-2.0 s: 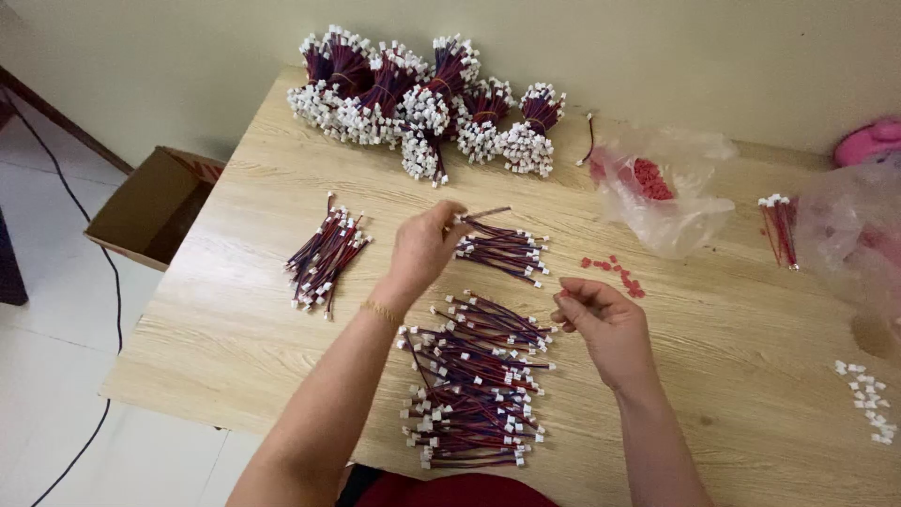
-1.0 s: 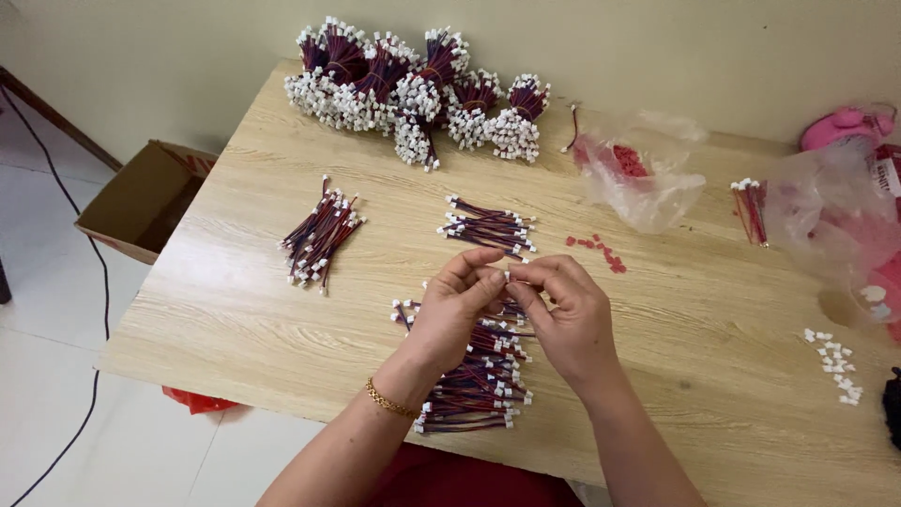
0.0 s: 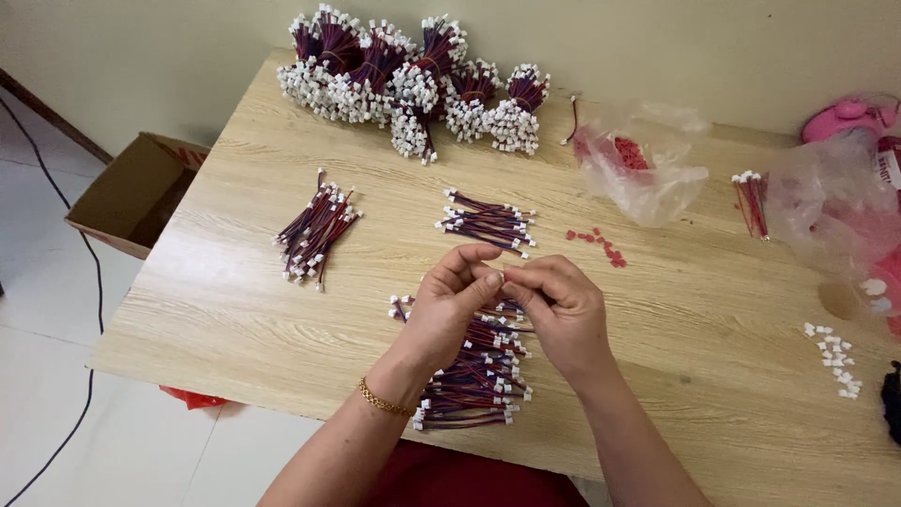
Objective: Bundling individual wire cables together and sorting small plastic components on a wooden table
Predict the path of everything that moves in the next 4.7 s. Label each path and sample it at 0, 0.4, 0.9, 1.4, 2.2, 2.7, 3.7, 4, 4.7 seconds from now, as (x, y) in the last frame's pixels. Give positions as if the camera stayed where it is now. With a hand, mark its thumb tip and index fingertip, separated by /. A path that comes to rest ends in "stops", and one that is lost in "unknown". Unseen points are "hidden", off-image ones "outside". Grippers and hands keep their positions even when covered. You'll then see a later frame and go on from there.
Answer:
red and blue wire with white connectors: (507, 279) (488, 276) (485, 283) hidden hidden hidden hidden hidden hidden
red and blue wire with white connectors: hidden hidden (490, 237) (485, 240) (485, 240) (482, 251) (479, 265) (470, 273) hidden
small red plastic clip: hidden hidden hidden (570, 234) (496, 248) (479, 251) (477, 267) hidden hidden
left hand: (497, 277)/(496, 254) (491, 287)/(490, 261) (461, 287)/(463, 282) (445, 235)/(443, 219) (468, 245)/(472, 235) (475, 255)/(469, 227) (470, 267)/(469, 238) (469, 288)/(472, 261) (466, 223)/(467, 213)
right hand: (504, 283)/(504, 272) (490, 298)/(493, 283) (566, 252)/(569, 243) (568, 233)/(579, 245) (501, 257)/(502, 244) (483, 257)/(481, 252) (481, 270)/(476, 264) (467, 284)/(469, 276) (540, 253)/(537, 238)

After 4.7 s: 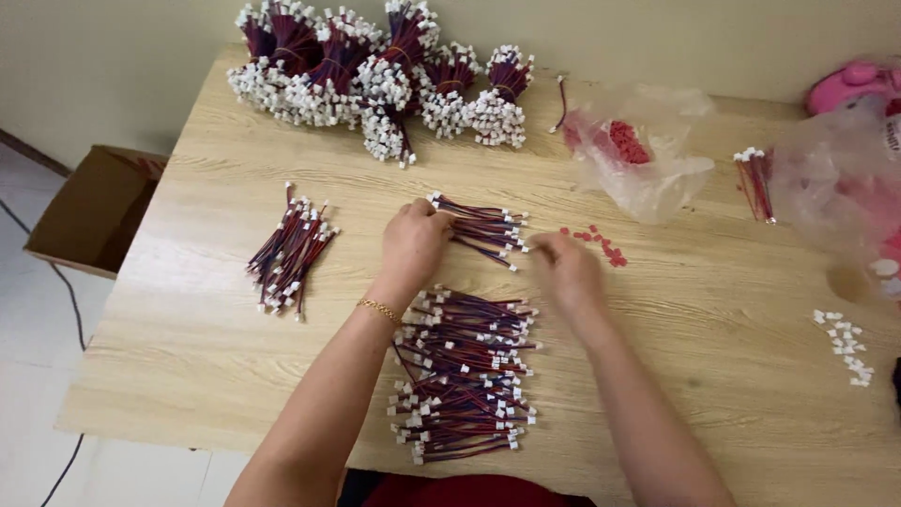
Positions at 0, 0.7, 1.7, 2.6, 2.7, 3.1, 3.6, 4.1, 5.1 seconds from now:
red and blue wire with white connectors: (483, 239) (480, 235) (491, 259) (465, 271) (454, 277) (449, 285) (456, 289) (458, 297) hidden
small red plastic clip: hidden hidden (579, 230) (470, 276) (453, 283) (443, 288) (443, 290) (447, 300) hidden
left hand: (450, 233)/(450, 221) (440, 256)/(437, 244) (441, 280)/(440, 269) (442, 278)/(441, 261) (437, 276)/(440, 262) (432, 283)/(429, 261) (433, 288)/(430, 265) (442, 298)/(436, 271) (439, 238)/(435, 229)
right hand: (533, 263)/(527, 246) (587, 223)/(586, 226) (582, 233)/(586, 228) (482, 281)/(482, 256) (459, 293)/(455, 274) (443, 290)/(441, 282) (444, 298)/(445, 284) (450, 301)/(448, 292) (590, 244)/(596, 237)

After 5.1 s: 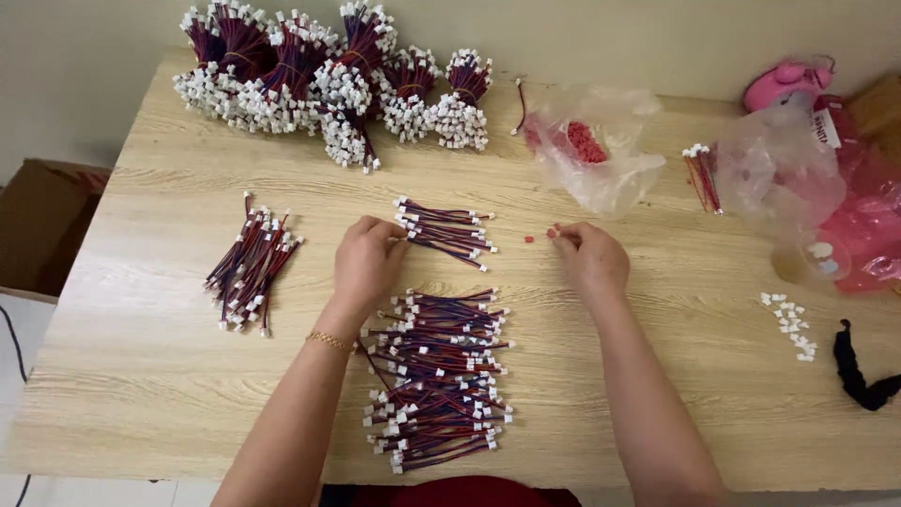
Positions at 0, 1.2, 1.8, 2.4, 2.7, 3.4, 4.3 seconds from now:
red and blue wire with white connectors: (442, 251) (418, 283) (423, 272) (407, 296) (407, 302) (410, 302) hidden
small red plastic clip: hidden hidden (493, 257) (412, 297) (411, 296) (408, 296) hidden
left hand: (407, 245)/(404, 236) (377, 278)/(374, 265) (388, 263)/(388, 255) (394, 285)/(382, 263) (401, 288)/(395, 264) (402, 290)/(400, 267) (424, 238)/(425, 232)
right hand: (556, 243)/(561, 236) (548, 205)/(549, 198) (499, 233)/(498, 230) (415, 299)/(412, 287) (414, 303)/(406, 296) (411, 302)/(409, 292) (493, 285)/(485, 276)

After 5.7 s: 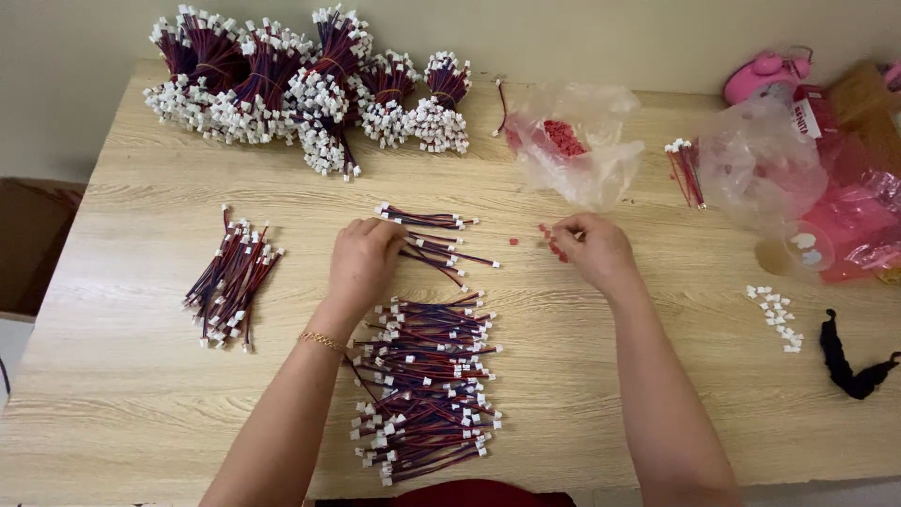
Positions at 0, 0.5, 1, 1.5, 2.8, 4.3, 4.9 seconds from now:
red and blue wire with white connectors: (429, 263) (422, 257) (403, 290) (403, 315) (395, 336) hidden hidden
red and blue wire with white connectors: hidden hidden hidden hidden hidden (385, 259) (398, 305)
small red plastic clip: hidden hidden (423, 291) (406, 311) hidden hidden hidden
small red plastic clip: hidden hidden hidden hidden hidden (525, 247) (397, 311)
left hand: (406, 242)/(404, 236) (385, 265)/(387, 253) (389, 287)/(391, 272) (395, 304)/(386, 280) (403, 338)/(397, 294) (351, 283)/(349, 269) (384, 305)/(375, 280)
right hand: (557, 238)/(559, 234) (541, 227)/(546, 228) (431, 302)/(420, 286) (406, 317)/(405, 305) (404, 344)/(396, 337) (529, 249)/(532, 244) (399, 317)/(393, 303)

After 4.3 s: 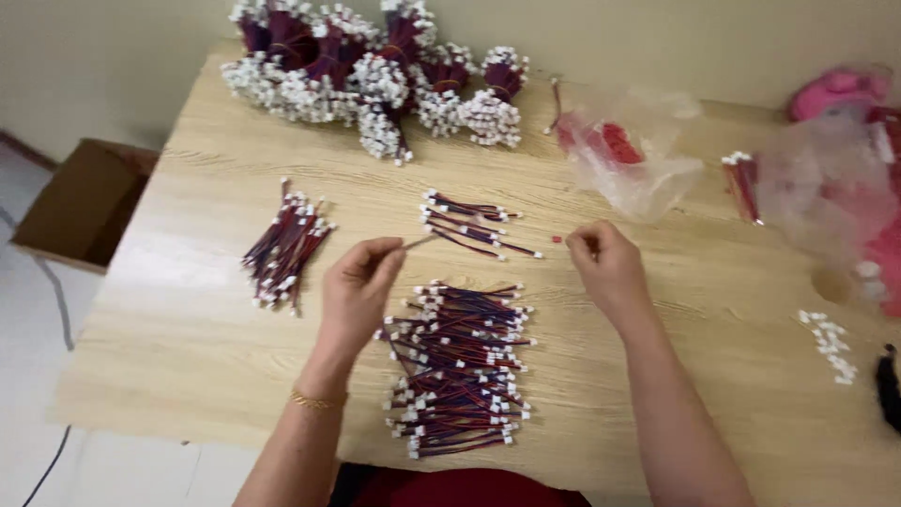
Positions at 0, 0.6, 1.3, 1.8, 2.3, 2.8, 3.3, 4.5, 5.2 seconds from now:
red and blue wire with white connectors: (434, 235) (444, 279) (442, 292) (445, 290) (445, 289) hidden hidden hidden hidden
red and blue wire with white connectors: (465, 245) (465, 245) (465, 245) (465, 245) (465, 245) (463, 244) (455, 246) (444, 283) (445, 292)
small red plastic clip: (567, 241) (445, 282) (435, 292) hidden hidden hidden hidden hidden hidden
left hand: (400, 254)/(399, 242) (428, 279)/(421, 255) (436, 286)/(427, 257) (438, 289)/(431, 259) (443, 297)/(445, 267) (427, 236)/(430, 228) (415, 243)/(417, 236) (431, 284)/(422, 261) (437, 285)/(431, 261)
right hand: (572, 243)/(575, 238) (447, 287)/(442, 273) (437, 295)/(432, 290) (440, 293)/(437, 286) (442, 297)/(440, 288) (581, 264)/(581, 253) (580, 248)/(586, 245) (445, 299)/(444, 283) (441, 298)/(435, 287)

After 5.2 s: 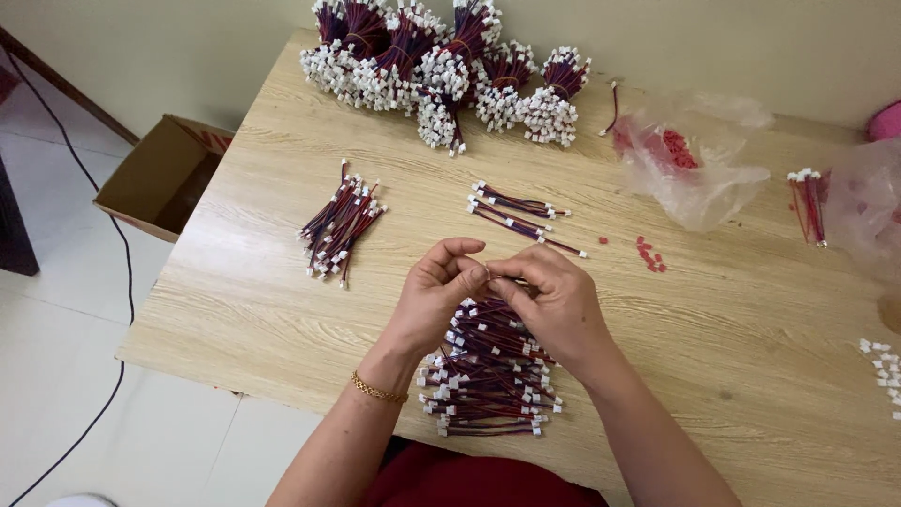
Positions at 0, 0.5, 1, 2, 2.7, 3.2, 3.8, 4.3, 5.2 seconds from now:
red and blue wire with white connectors: hidden hidden (514, 222) (529, 212) (510, 245) (500, 265) (509, 276) (503, 275) (516, 272)
left hand: (485, 269)/(481, 246) (492, 276)/(488, 247) (485, 259)/(483, 240) (509, 227)/(512, 211) (467, 249)/(465, 231) (481, 265)/(480, 243) (487, 275)/(484, 252) (487, 272)/(483, 245) (468, 221)/(462, 202)
right hand: (491, 279)/(486, 267) (498, 285)/(488, 276) (500, 279)/(494, 265) (642, 238)/(648, 238) (572, 256)/(570, 246) (507, 275)/(503, 265) (497, 284)/(501, 262) (498, 276)/(493, 269) (520, 275)/(515, 267)

